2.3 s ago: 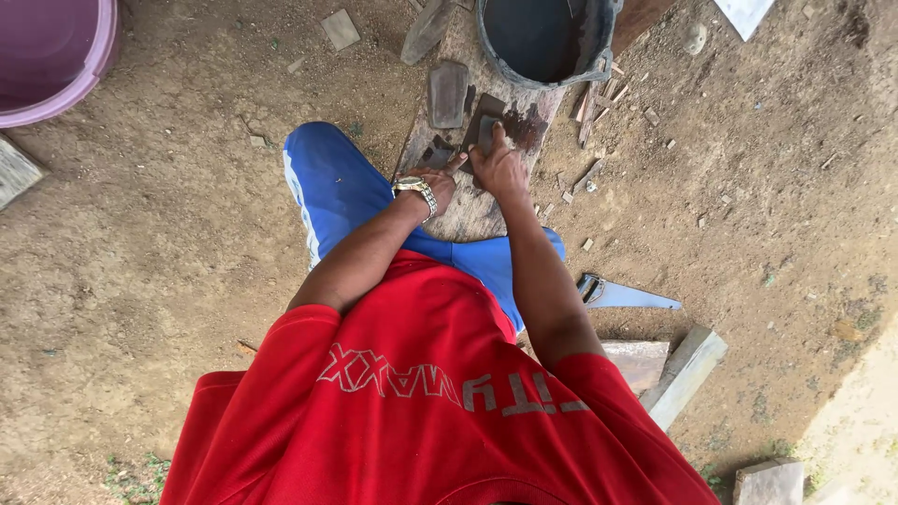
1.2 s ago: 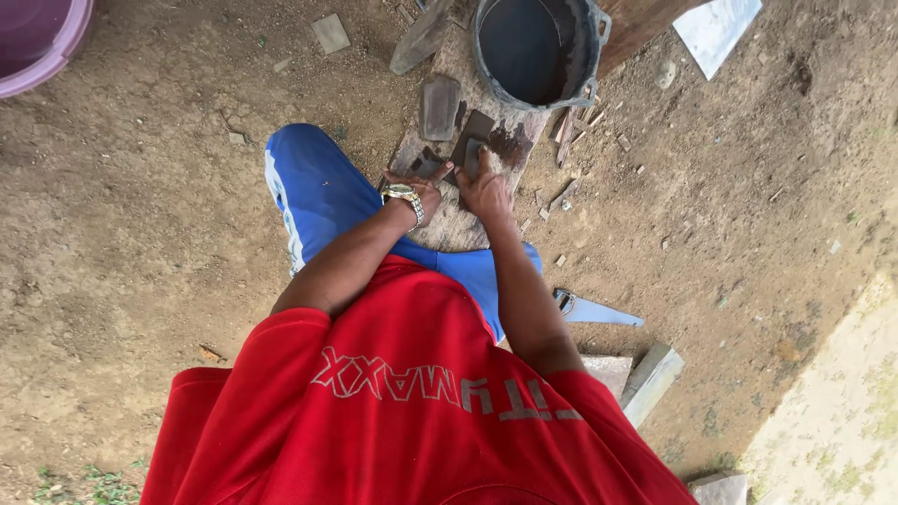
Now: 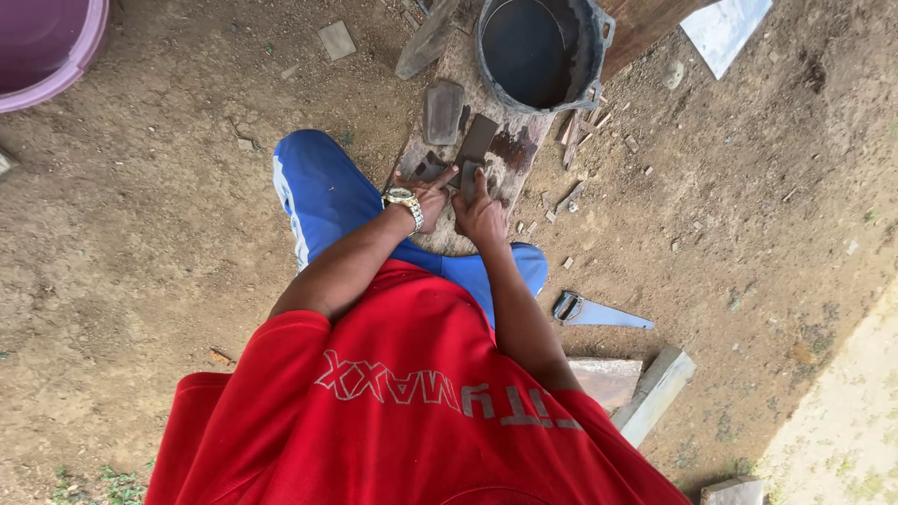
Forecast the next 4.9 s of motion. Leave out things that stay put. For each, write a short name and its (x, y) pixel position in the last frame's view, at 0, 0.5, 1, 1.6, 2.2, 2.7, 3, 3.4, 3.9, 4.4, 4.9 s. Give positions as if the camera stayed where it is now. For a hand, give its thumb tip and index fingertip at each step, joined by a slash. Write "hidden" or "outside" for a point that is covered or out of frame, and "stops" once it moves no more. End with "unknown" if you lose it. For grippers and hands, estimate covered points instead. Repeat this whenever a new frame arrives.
small gray sharpening stone: (471, 178) (470, 179) (472, 175) (468, 181) (472, 174) (475, 174) (479, 157) stops
right hand: (456, 195)/(483, 165) (453, 196)/(480, 166) (458, 190)/(485, 165) (453, 195)/(479, 168) (456, 190)/(484, 163) (459, 189)/(486, 163) (463, 175)/(491, 149) (464, 167)/(492, 141) stops

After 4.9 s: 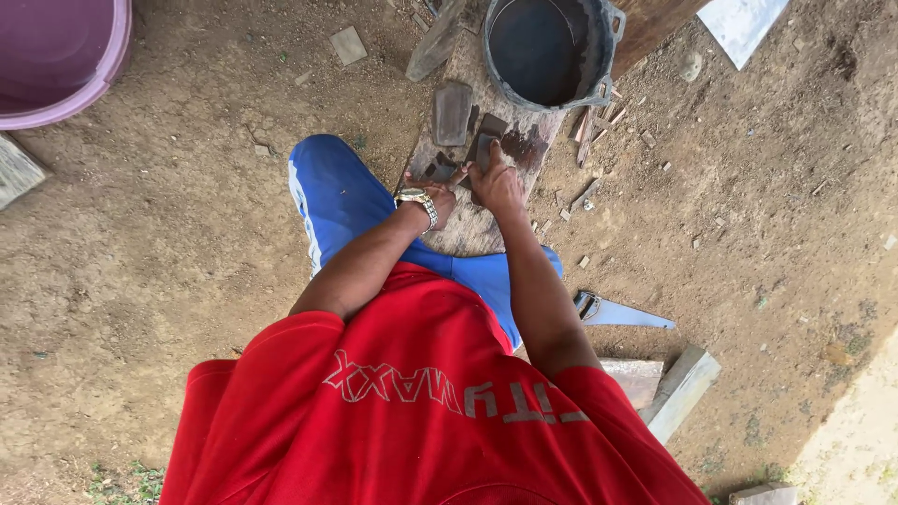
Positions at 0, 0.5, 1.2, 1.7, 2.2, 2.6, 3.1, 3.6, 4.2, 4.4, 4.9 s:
small gray sharpening stone: (487, 151) (485, 155) (478, 172) (478, 169) (480, 165) (487, 151) (488, 144) (487, 143) (482, 151) (475, 167) (475, 169)
left hand: (431, 218)/(448, 208) (435, 214)/(454, 187) (436, 214)/(460, 176) (434, 213)/(452, 198) (433, 213)/(447, 200) (433, 214)/(451, 194) (435, 212)/(448, 200) (437, 206)/(451, 189) (436, 208)/(448, 196) (434, 209)/(455, 181) (436, 208)/(454, 187)
right hand: (470, 163)/(499, 138) (468, 167)/(498, 141) (463, 189)/(490, 159) (464, 183)/(490, 156) (467, 177)/(493, 155) (470, 165)/(498, 139) (471, 157)/(500, 131) (471, 158)/(498, 130) (466, 165)/(495, 139) (461, 185)/(488, 155) (458, 185)/(486, 156)

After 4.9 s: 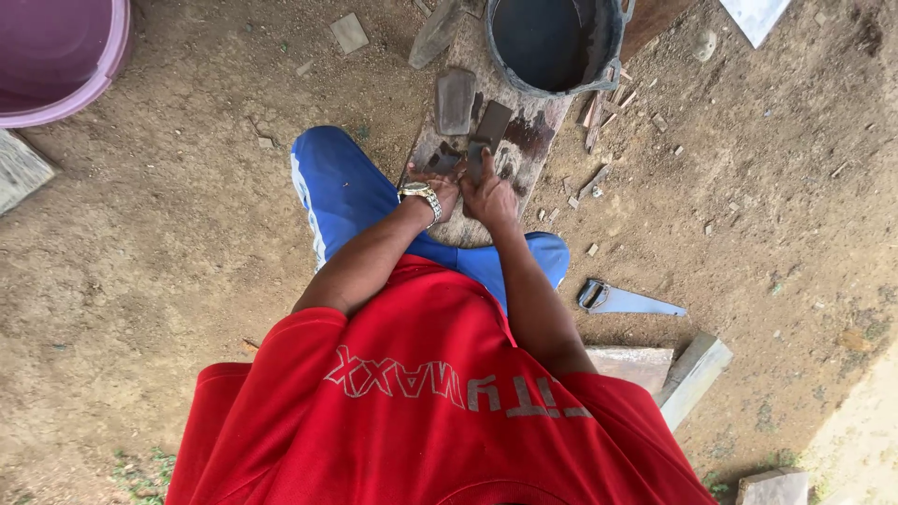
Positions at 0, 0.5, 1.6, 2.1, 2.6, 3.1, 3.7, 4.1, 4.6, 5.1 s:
small gray sharpening stone: (478, 159) (479, 156) (490, 133) stops
left hand: (442, 201)/(460, 178) (439, 202)/(459, 166) (440, 200)/(464, 158) (437, 205)/(462, 170) (440, 201)/(452, 189) (442, 198)/(449, 189) (441, 200)/(456, 185) (441, 197)/(464, 164) (443, 194)/(457, 174) (439, 197)/(450, 189)
right hand: (462, 176)/(490, 145) (462, 177)/(490, 144) (473, 152)/(506, 120) (475, 148)/(505, 122) (476, 143)/(506, 114) (476, 146)/(508, 116) (477, 145)/(506, 115) (471, 150)/(503, 121) stops

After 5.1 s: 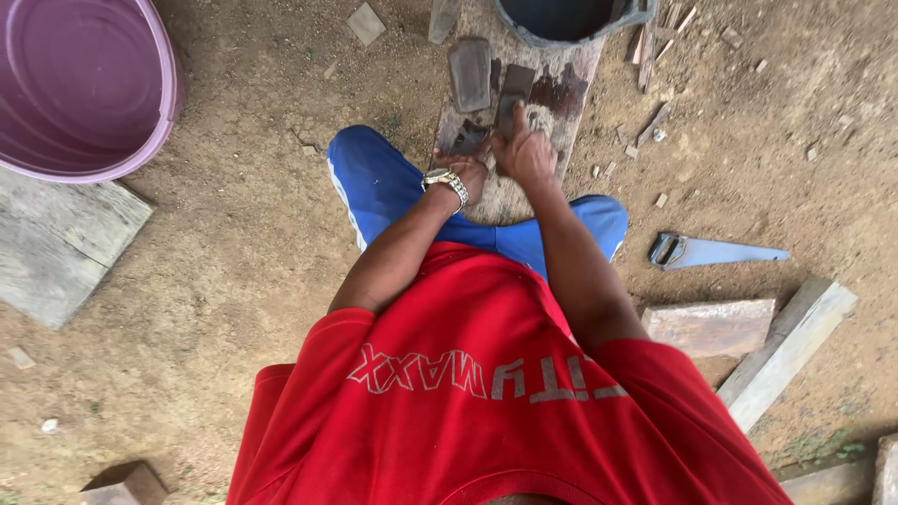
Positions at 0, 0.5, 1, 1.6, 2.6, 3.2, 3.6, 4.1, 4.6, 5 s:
small gray sharpening stone: (511, 112) (508, 121) (510, 122) (512, 109) (506, 119) (512, 111) (507, 134) (507, 133) (508, 132) (511, 125)
left hand: (467, 188)/(480, 177) (469, 187)/(486, 154) (467, 187)/(485, 157) (468, 188)/(473, 181) (468, 188)/(488, 141) (467, 189)/(480, 179) (468, 186)/(489, 135) (466, 189)/(487, 138) (467, 189)/(487, 157) (467, 193)/(488, 157)
right hand: (495, 137)/(523, 99) (491, 140)/(522, 110) (493, 139)/(525, 109) (494, 128)/(523, 95) (491, 137)/(521, 105) (494, 133)/(524, 98) (492, 155)/(521, 122) (490, 156)/(519, 120) (491, 155)/(520, 118) (492, 147)/(523, 111)

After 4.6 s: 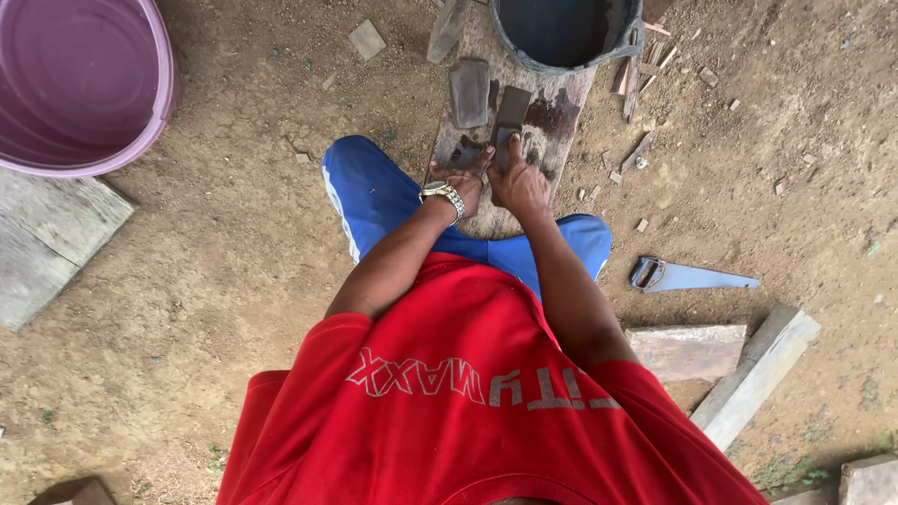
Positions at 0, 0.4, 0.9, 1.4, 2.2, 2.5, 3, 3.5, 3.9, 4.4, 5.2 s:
left hand: (464, 198)/(484, 169) (465, 202)/(485, 169) (464, 203)/(486, 161) (462, 204)/(481, 174) (461, 204)/(483, 156) (461, 210)/(477, 200) (465, 209)/(483, 176) (464, 213)/(477, 196) stops
right hand: (490, 167)/(518, 134) (491, 159)/(521, 127) (492, 162)/(521, 128) (493, 158)/(525, 128) (498, 153)/(525, 122) (493, 167)/(521, 131) (495, 170)/(522, 133) (497, 168)/(524, 135) (497, 154)/(525, 121) (497, 150)/(526, 120) (491, 176)/(518, 143)

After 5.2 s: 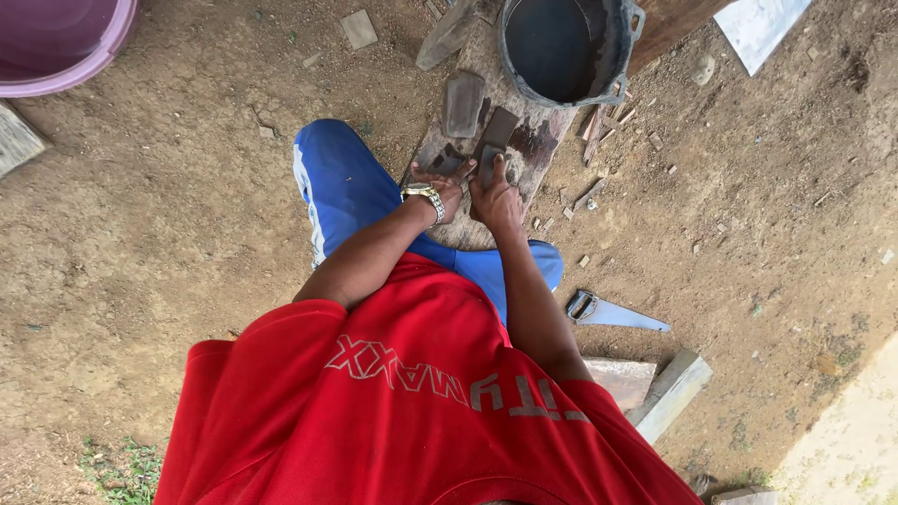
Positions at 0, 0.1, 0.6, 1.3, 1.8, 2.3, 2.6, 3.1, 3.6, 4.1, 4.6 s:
small gray sharpening stone: (491, 163) (494, 155) (494, 156) (502, 141) (503, 139) (506, 143) (494, 164) stops
left hand: (440, 211)/(459, 193) (443, 211)/(468, 167) (442, 212)/(456, 206) (445, 210)/(457, 200) (445, 207)/(455, 197) (446, 209)/(459, 192) (447, 209)/(471, 165) (446, 215)/(466, 186) (446, 209)/(473, 160) (443, 212)/(465, 192) (442, 212)/(462, 199)
right hand: (473, 179)/(503, 153) (474, 168)/(507, 145) (479, 172)/(508, 149) (484, 153)/(513, 131) (484, 151)/(515, 131) (488, 154)/(518, 131) (476, 182)/(507, 155) stops

